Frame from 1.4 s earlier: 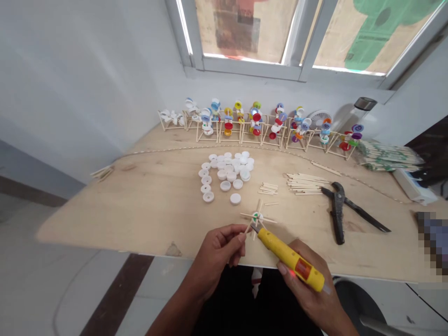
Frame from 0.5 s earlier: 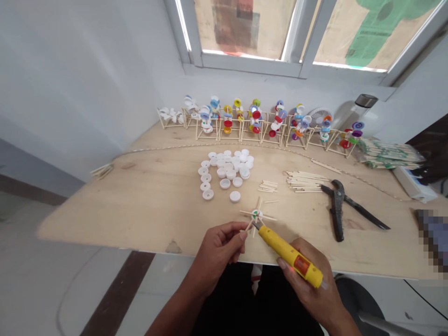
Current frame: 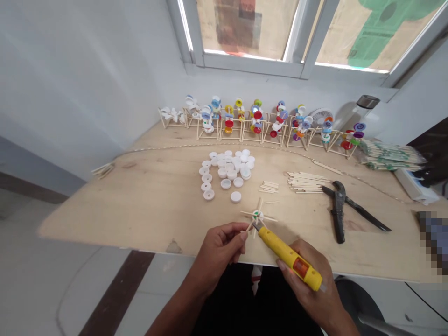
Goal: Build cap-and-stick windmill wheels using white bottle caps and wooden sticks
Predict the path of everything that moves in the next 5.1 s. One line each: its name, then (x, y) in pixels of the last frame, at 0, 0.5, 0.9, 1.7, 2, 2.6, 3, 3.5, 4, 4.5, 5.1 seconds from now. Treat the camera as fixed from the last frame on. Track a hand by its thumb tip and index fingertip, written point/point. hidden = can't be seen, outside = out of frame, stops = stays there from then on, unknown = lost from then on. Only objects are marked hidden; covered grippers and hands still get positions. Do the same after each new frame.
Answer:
yellow hot glue gun: (289, 257) (306, 241) (306, 232) (305, 231) (305, 232) (304, 233) (304, 232) (304, 233) (304, 233) (317, 229) (325, 230)
short wooden stick: (249, 228) (244, 226) (247, 218) (250, 218) (250, 218) (250, 218) (250, 218) (249, 219) hidden hidden hidden
left hand: (251, 233)/(252, 227) (245, 231)/(247, 228) (244, 224)/(246, 226) (246, 223)/(249, 224) (246, 223)/(249, 224) (246, 222)/(248, 224) (246, 222)/(249, 225) (245, 225)/(248, 218) (259, 235)/(260, 216) (251, 229)/(254, 207) (262, 202)/(266, 203)
right hand: (282, 260)/(290, 270) (292, 250)/(294, 252) (295, 239)/(294, 247) (293, 238)/(292, 242) (293, 239)/(292, 241) (293, 239)/(291, 239) (293, 238)/(292, 242) (294, 240)/(292, 241) (293, 239)/(291, 238) (305, 236)/(301, 246) (315, 234)/(309, 243)

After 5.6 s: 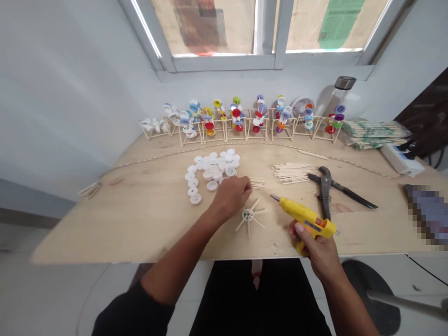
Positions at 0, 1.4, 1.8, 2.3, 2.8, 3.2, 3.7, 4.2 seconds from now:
yellow hot glue gun: (307, 217) (273, 245) (277, 241) (272, 242) (287, 230) (288, 225) stops
short wooden stick: hidden (234, 227) (234, 225) (235, 226) (233, 219) (237, 216) stops
left hand: (247, 192)/(248, 196) (231, 235)/(234, 227) (231, 234)/(234, 227) (232, 233)/(235, 225) (229, 227)/(234, 220) (231, 220)/(240, 218) stops
right hand: (295, 224)/(293, 231) (264, 253)/(274, 260) (267, 247)/(277, 256) (264, 248)/(274, 256) (273, 239)/(276, 242) (275, 235)/(278, 246) stops

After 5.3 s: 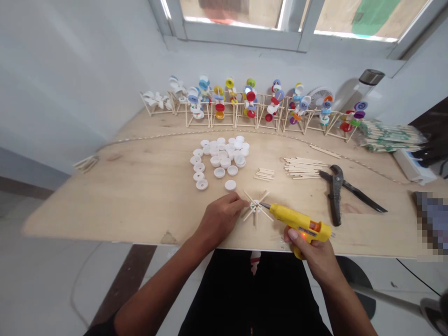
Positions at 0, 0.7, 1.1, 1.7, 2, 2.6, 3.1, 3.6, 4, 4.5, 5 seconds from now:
yellow hot glue gun: (301, 222) (301, 223) (303, 223) (309, 221) (309, 219) (327, 224) (327, 223) (327, 223) (325, 223) (304, 234) (297, 237)
short wooden stick: hidden hidden hidden hidden hidden (266, 180) (266, 180) (262, 178) (242, 196) (238, 212) (233, 216)
left hand: (242, 206)/(250, 208) (241, 210)/(249, 202) (247, 220)/(254, 203) (261, 228)/(262, 202) (261, 229)/(262, 204) (251, 219)/(254, 217) (251, 181)/(254, 183) (252, 178)/(255, 182) (242, 204)/(240, 188) (239, 221)/(240, 210) (236, 224)/(239, 212)
right hand: (288, 231)/(289, 241) (289, 231)/(288, 241) (291, 230)/(291, 242) (298, 227)/(294, 240) (297, 226)/(294, 240) (314, 229)/(306, 240) (316, 226)/(308, 238) (316, 227)/(307, 236) (313, 227)/(307, 237) (289, 242)/(290, 241) (283, 245)/(283, 245)

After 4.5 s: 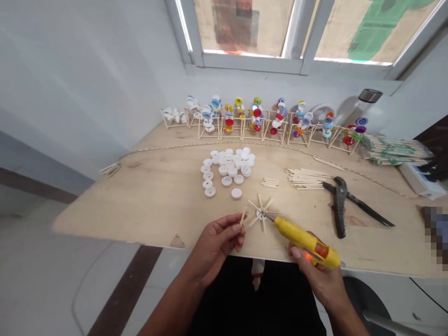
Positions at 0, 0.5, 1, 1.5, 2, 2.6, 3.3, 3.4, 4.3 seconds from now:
yellow hot glue gun: (307, 242) (300, 245) (292, 250) (306, 244) (293, 250) (287, 251) stops
left hand: (244, 226)/(245, 217) (241, 229)/(244, 218) (245, 233)/(250, 224) stops
right hand: (292, 249)/(293, 249) (285, 252)/(286, 252) (279, 255)/(286, 263) (292, 249)/(296, 254) (280, 254)/(289, 263) (277, 254)/(284, 261) (280, 253)/(287, 261) stops

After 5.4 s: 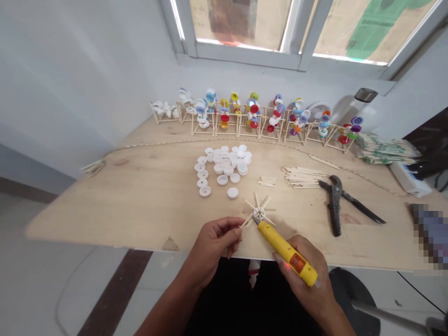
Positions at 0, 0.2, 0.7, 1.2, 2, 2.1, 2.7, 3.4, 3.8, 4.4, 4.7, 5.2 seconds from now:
yellow hot glue gun: (287, 252) (285, 250) (287, 246) (298, 244) (325, 228) (319, 226) (316, 224) stops
short wooden stick: (246, 221) (247, 221) (246, 222) (242, 222) (250, 213) (250, 212) (251, 211) (252, 211) (252, 212) (254, 213) (250, 212) hidden
left hand: (246, 231)/(249, 222) (245, 231)/(247, 223) (245, 232)/(246, 222) (243, 230)/(245, 221) (240, 217)/(247, 218) (241, 217)/(247, 217) (242, 215)/(246, 215) (242, 214)/(247, 215) (242, 214)/(247, 215) (244, 217)/(249, 216) (232, 219)/(246, 206) (260, 232)/(263, 212)
right hand: (278, 255)/(284, 263) (279, 253)/(284, 260) (279, 251)/(285, 260) (287, 248)/(294, 256) (313, 234)/(306, 241) (307, 230)/(301, 240) (304, 229)/(299, 237) (302, 228)/(298, 236) (302, 229)/(298, 238) (302, 230)/(297, 240) stops

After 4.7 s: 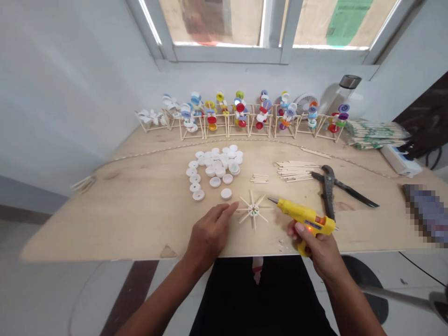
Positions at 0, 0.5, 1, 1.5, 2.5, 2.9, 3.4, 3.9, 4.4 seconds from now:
yellow hot glue gun: (306, 217) (306, 217) (305, 217) (306, 217) (295, 221) (290, 221) (284, 219) (288, 221) (290, 225)
left hand: (225, 219)/(238, 205) (255, 229)/(256, 209) (258, 230)/(257, 209) (240, 222)/(242, 215) (238, 217)/(242, 210) (243, 221)/(247, 218) (240, 218)/(245, 213) (233, 224)/(239, 227) (233, 229)/(241, 225)
right hand: (295, 223)/(291, 234) (295, 224)/(292, 234) (294, 224)/(291, 234) (295, 224)/(292, 233) (288, 233)/(296, 236) (285, 231)/(297, 235) (279, 227)/(293, 233) (283, 230)/(297, 236) (285, 234)/(300, 240)

